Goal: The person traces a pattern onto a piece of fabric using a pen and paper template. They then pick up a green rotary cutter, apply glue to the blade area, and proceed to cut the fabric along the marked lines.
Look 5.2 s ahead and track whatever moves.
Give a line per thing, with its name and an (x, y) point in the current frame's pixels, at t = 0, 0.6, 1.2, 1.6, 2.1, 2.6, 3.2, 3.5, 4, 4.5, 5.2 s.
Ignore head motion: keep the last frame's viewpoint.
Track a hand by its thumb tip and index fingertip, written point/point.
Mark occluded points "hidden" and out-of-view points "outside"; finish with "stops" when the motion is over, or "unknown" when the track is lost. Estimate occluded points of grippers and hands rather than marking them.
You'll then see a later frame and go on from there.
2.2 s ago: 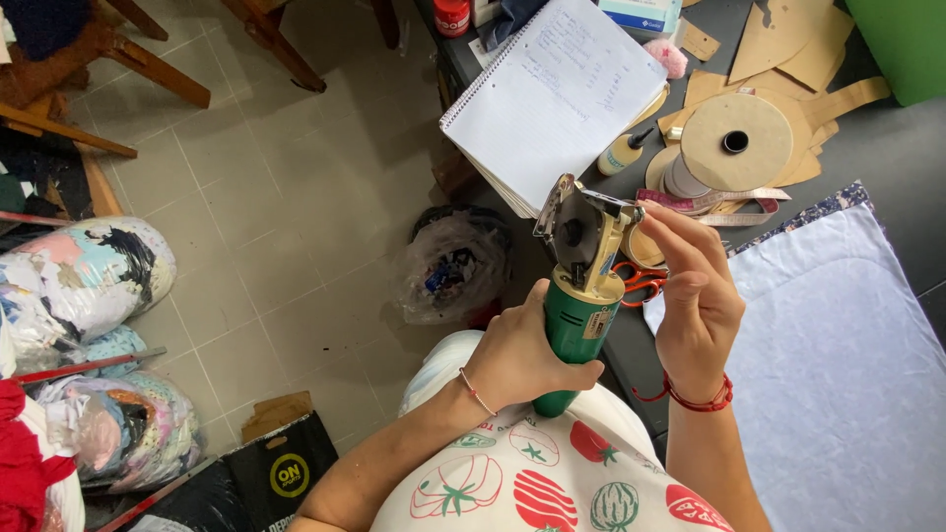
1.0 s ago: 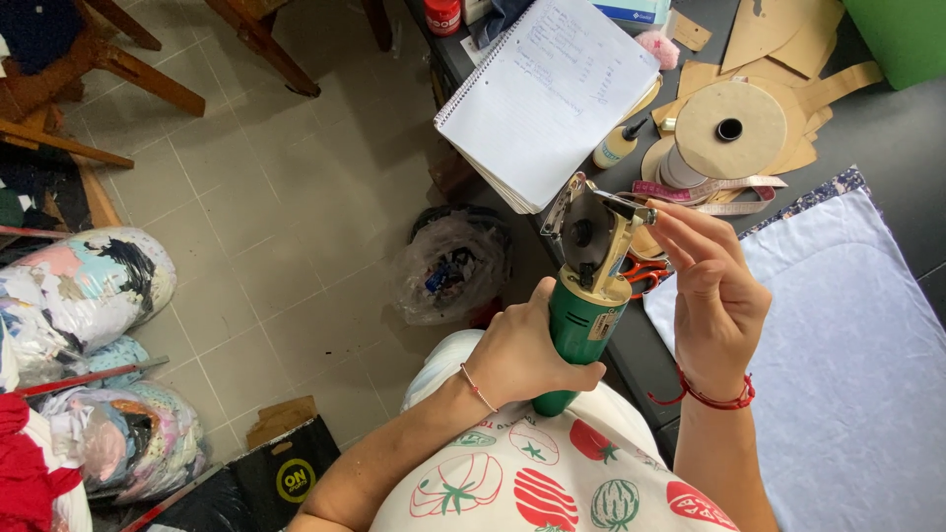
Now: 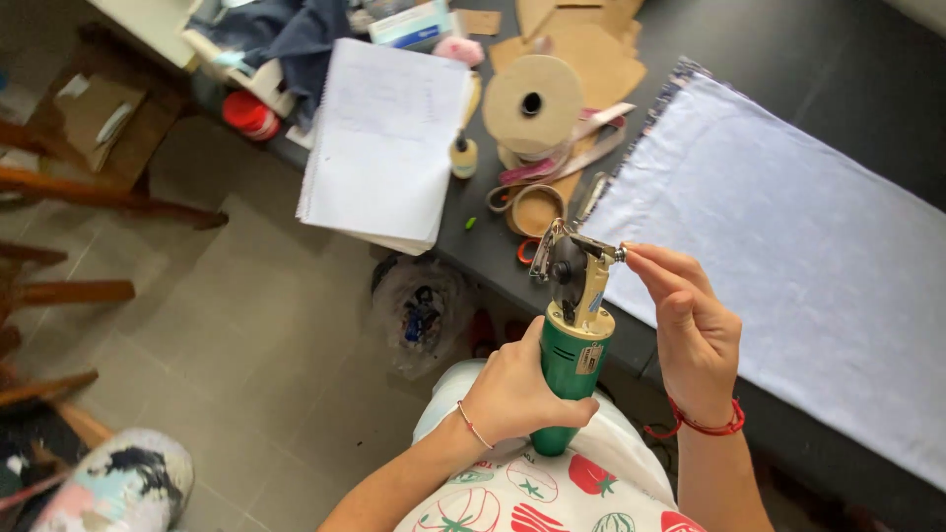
green electric rotary cutter: (573, 334) (794, 481) outside outside outside outside outside outside outside outside outside
left hand: (589, 407)/(564, 352) outside/(745, 470) outside outside outside outside outside outside outside outside outside
right hand: (680, 299)/(633, 262) outside/(916, 460) outside outside outside outside outside outside outside outside outside

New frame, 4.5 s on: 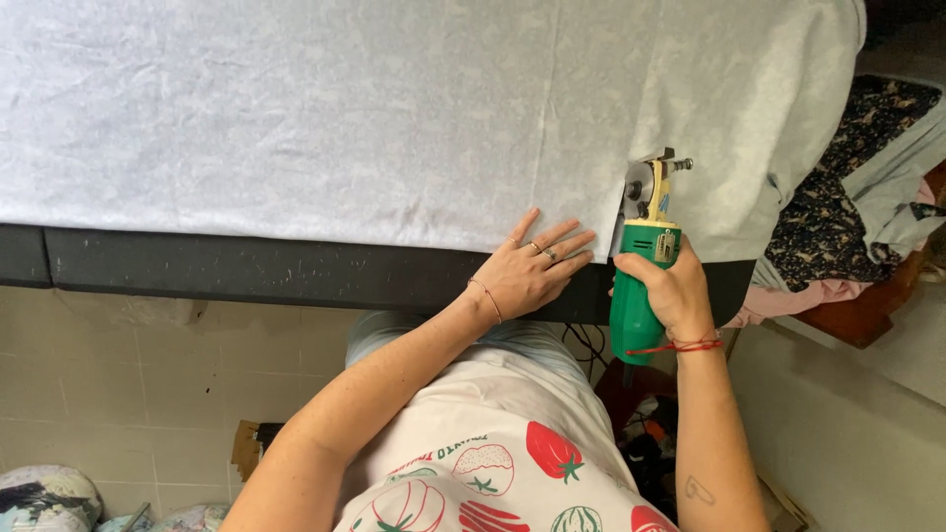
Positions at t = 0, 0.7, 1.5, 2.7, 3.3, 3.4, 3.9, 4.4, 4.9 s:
green electric rotary cutter: (649, 247) (681, 117) outside outside outside outside outside outside outside
left hand: (570, 275)/(592, 253) (615, 320)/(640, 294) (614, 333)/(624, 332) (444, 14)/outside outside outside outside outside outside
right hand: (597, 260)/(633, 246) (620, 138)/(651, 132) (695, 32)/(704, 22) outside outside outside outside outside outside

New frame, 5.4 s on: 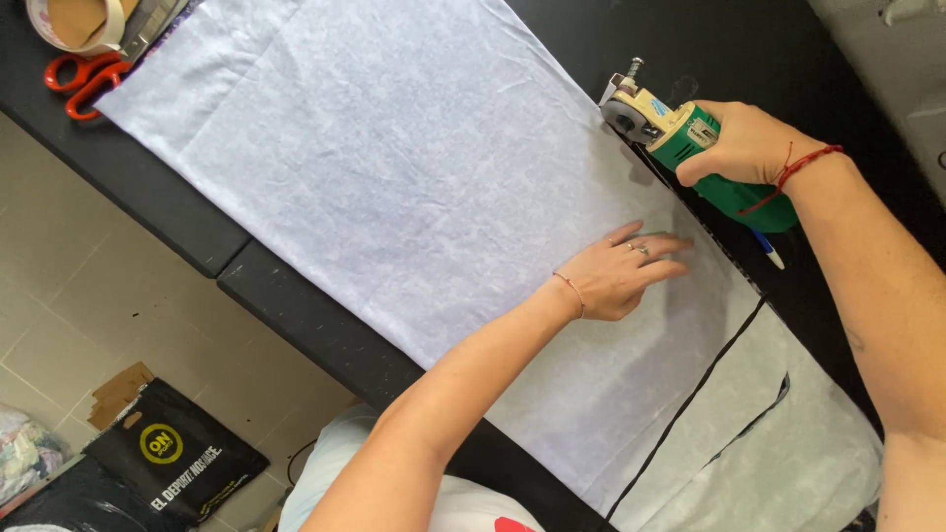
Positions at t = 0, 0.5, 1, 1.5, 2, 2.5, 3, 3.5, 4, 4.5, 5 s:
green electric rotary cutter: (689, 140) (632, 74) (581, 11) outside outside (512, 164) (124, 297) (65, 218) (83, 170) (83, 86) (177, 35)
small pale blue fabric offcut: hidden hidden hidden hidden hidden hidden hidden hidden hidden (173, 54) outside
left hand: (631, 274)/(677, 266) (480, 127)/(490, 116) (463, 113)/(473, 75) (458, 111)/(464, 72) (404, 50)/(403, 4) (376, 29)/outside (108, 179)/(122, 123) (95, 181)/(104, 120) (104, 179)/(117, 132) (64, 151)/(81, 104) outside
right hand: (688, 178)/(678, 153) (629, 114)/(621, 92) (576, 51)/(576, 30) outside outside (472, 199)/(497, 162) (70, 300)/(143, 287) (3, 178)/(97, 231) (19, 119)/(123, 185) (8, 20)/(117, 100) outside/(204, 50)

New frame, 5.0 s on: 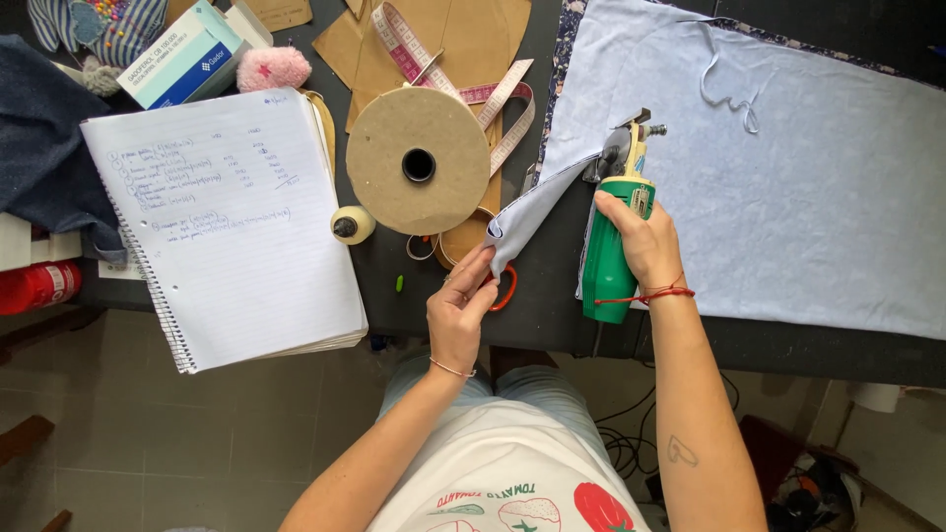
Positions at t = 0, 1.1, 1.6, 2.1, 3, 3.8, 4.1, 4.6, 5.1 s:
green electric rotary cutter: (624, 207) (637, 104) (647, 86) (658, 62) (817, 170) (913, 365) (892, 353) (837, 118) outside
small pale blue fabric offcut: (544, 189) (536, 140) (544, 136) (545, 129) (576, 116) outside stops
left hand: (496, 288)/(491, 252) (431, 261)/(431, 237) (424, 260)/(434, 250) (421, 265)/(428, 243) (588, 36)/(597, 32) (677, 32)/(666, 26) (671, 10)/(667, 2) (687, 116)/(706, 97) (693, 118)/(719, 97)
right hand: (580, 196)/(606, 206) (586, 75)/(609, 118) (634, 56)/(626, 108) (665, 14)/(638, 76) (790, 167)/(797, 163) (902, 359)/(879, 359) (875, 346)/(868, 339) (816, 158)/(822, 112) (840, 11)/outside

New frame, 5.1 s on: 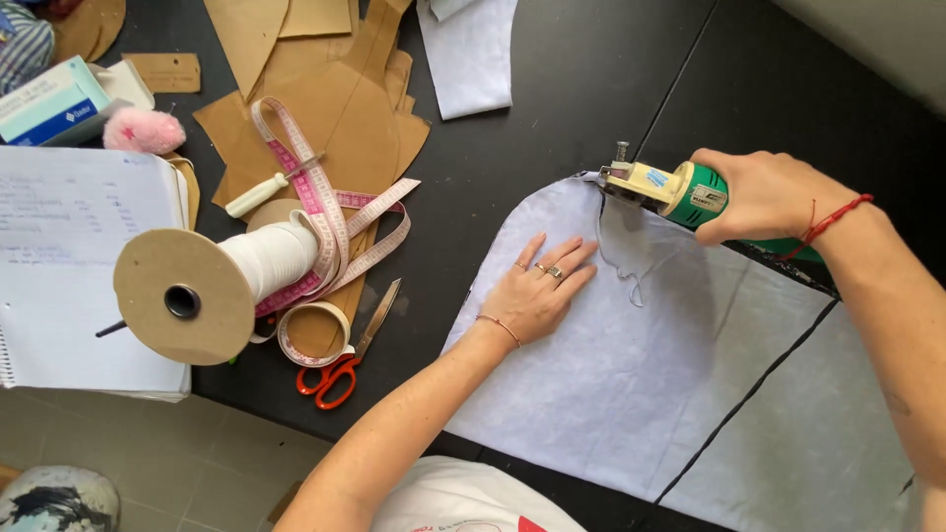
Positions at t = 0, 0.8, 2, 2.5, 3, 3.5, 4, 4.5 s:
green electric rotary cutter: (701, 198) (663, 170) (635, 152) (729, 428) outside outside outside outside
left hand: (562, 283)/(590, 271) (560, 275)/(583, 270) (561, 286)/(582, 265) (572, 285)/(589, 238) (639, 342)/(674, 336) (775, 463)/(800, 467) (887, 402)/(926, 386) (918, 394)/outside
right hand: (703, 240)/(695, 192) (676, 211)/(654, 173) (650, 193)/(620, 146) (689, 432)/(720, 415) outside outside outside outside

